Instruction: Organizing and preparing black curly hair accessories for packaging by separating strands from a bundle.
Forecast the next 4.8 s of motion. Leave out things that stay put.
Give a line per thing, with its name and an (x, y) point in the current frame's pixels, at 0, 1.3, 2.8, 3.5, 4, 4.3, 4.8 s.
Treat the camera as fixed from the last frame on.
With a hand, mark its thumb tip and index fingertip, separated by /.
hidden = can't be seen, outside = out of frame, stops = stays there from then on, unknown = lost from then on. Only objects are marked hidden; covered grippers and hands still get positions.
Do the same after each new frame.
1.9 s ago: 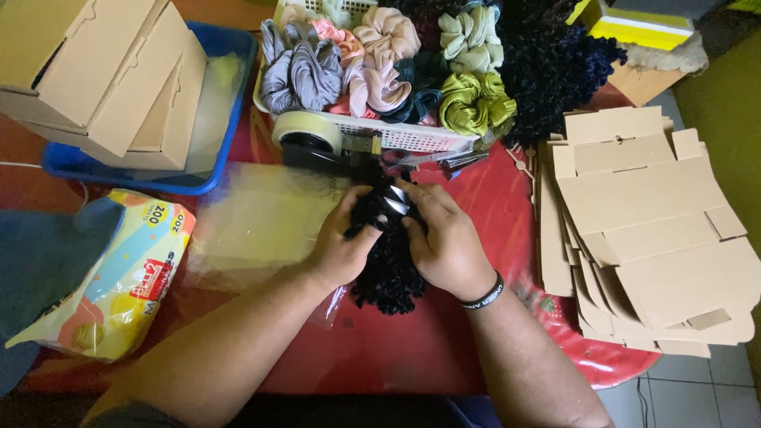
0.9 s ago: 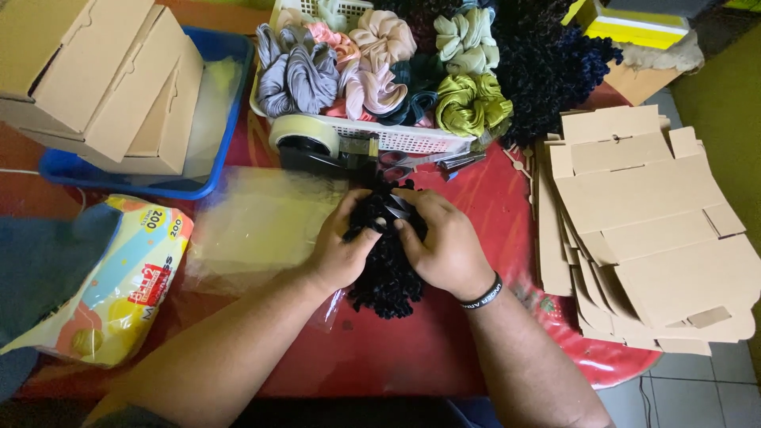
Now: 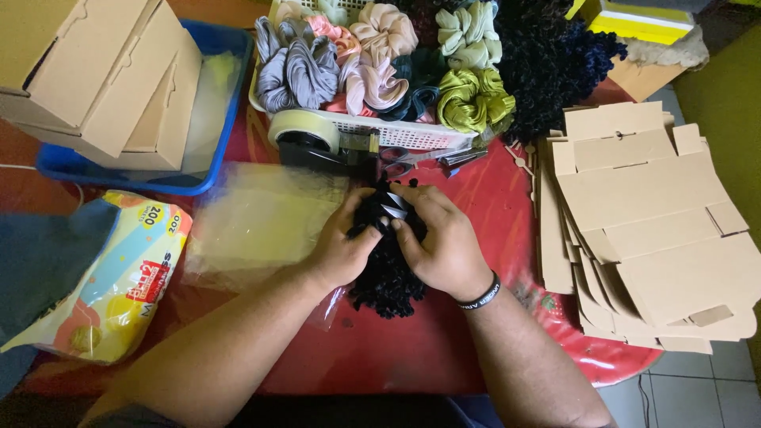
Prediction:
right hand: (397, 219)/(394, 188) (396, 225)/(392, 202) stops

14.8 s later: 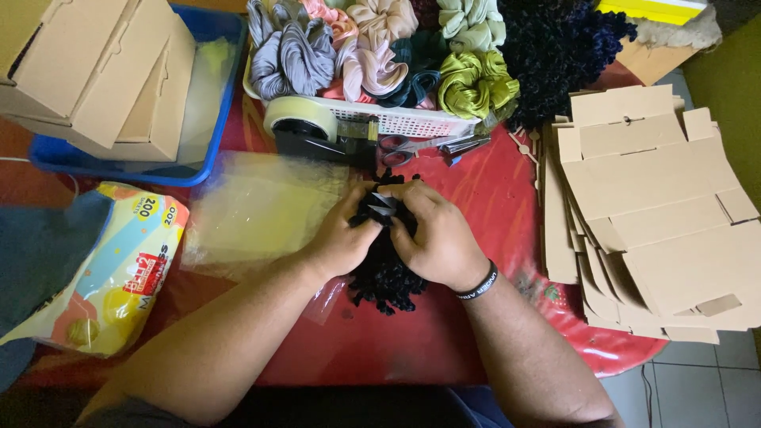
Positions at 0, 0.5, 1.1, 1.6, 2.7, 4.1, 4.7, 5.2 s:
black curly hair scrunchie: (384, 250) (384, 248) (386, 246) (380, 238) (380, 224) (375, 228) (391, 200) (391, 204)
small thread snips: (385, 207) (388, 203) (398, 197) (397, 195) (397, 201) (401, 198) (442, 184) hidden
left hand: (385, 207)/(386, 190) (384, 214)/(387, 195) (390, 212)/(389, 194) (365, 198)/(362, 179) (385, 213)/(367, 173) (366, 204)/(354, 179) (367, 202)/(349, 166) (390, 215)/(375, 169)
right hand: (389, 219)/(380, 194) (391, 216)/(385, 191) (392, 204)/(393, 184) (395, 203)/(391, 178) (394, 209)/(393, 184) (397, 204)/(395, 176) (423, 187)/(436, 162) (395, 215)/(401, 187)

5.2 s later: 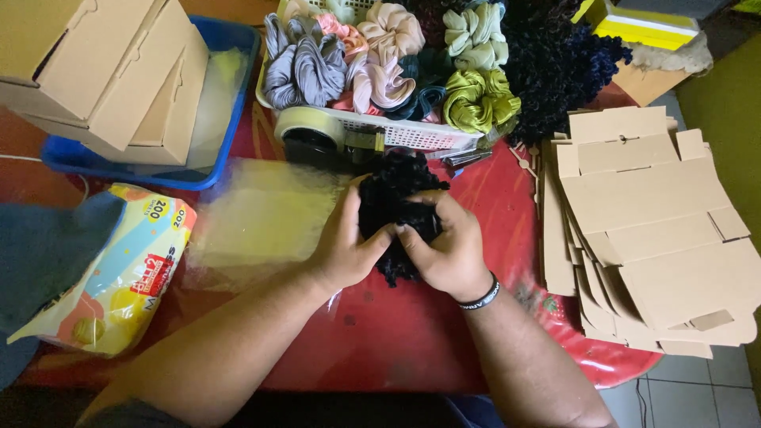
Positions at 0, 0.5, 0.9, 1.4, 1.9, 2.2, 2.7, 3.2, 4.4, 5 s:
black curly hair scrunchie: (398, 214) (389, 223) (394, 222) (384, 223) stops
small thread snips: hidden hidden hidden (423, 230) (420, 222) (422, 214) (415, 221) stops
left hand: (397, 225)/(383, 180) (382, 217)/(370, 186) (375, 209)/(370, 191) (369, 214)/(370, 185) (371, 220)/(368, 186) (376, 221)/(368, 185) (373, 217)/(372, 182) (376, 211)/(377, 185) (377, 220)/(383, 215) (377, 220)/(386, 209)
right hand: (402, 225)/(408, 198) (392, 238)/(394, 212) (424, 212)/(421, 187) (404, 227)/(396, 198) (403, 223)/(401, 192) (409, 221)/(408, 192) (400, 226)/(399, 195) (397, 228)/(396, 195) stops

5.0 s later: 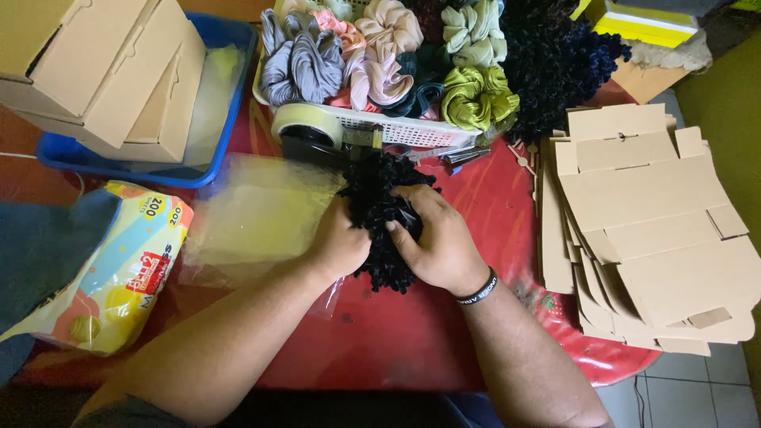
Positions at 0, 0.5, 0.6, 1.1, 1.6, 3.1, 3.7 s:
left hand: (374, 218)/(383, 207) (376, 220)/(385, 208) (376, 217)/(386, 205) (374, 221)/(380, 206) (377, 222)/(379, 212) (383, 203)/(370, 186) (396, 223)/(379, 175)
right hand: (393, 221)/(391, 192) (392, 224)/(391, 194) (392, 224)/(391, 194) (392, 222)/(391, 193) (391, 223)/(390, 191) (400, 216)/(399, 189) (410, 206)/(394, 184)

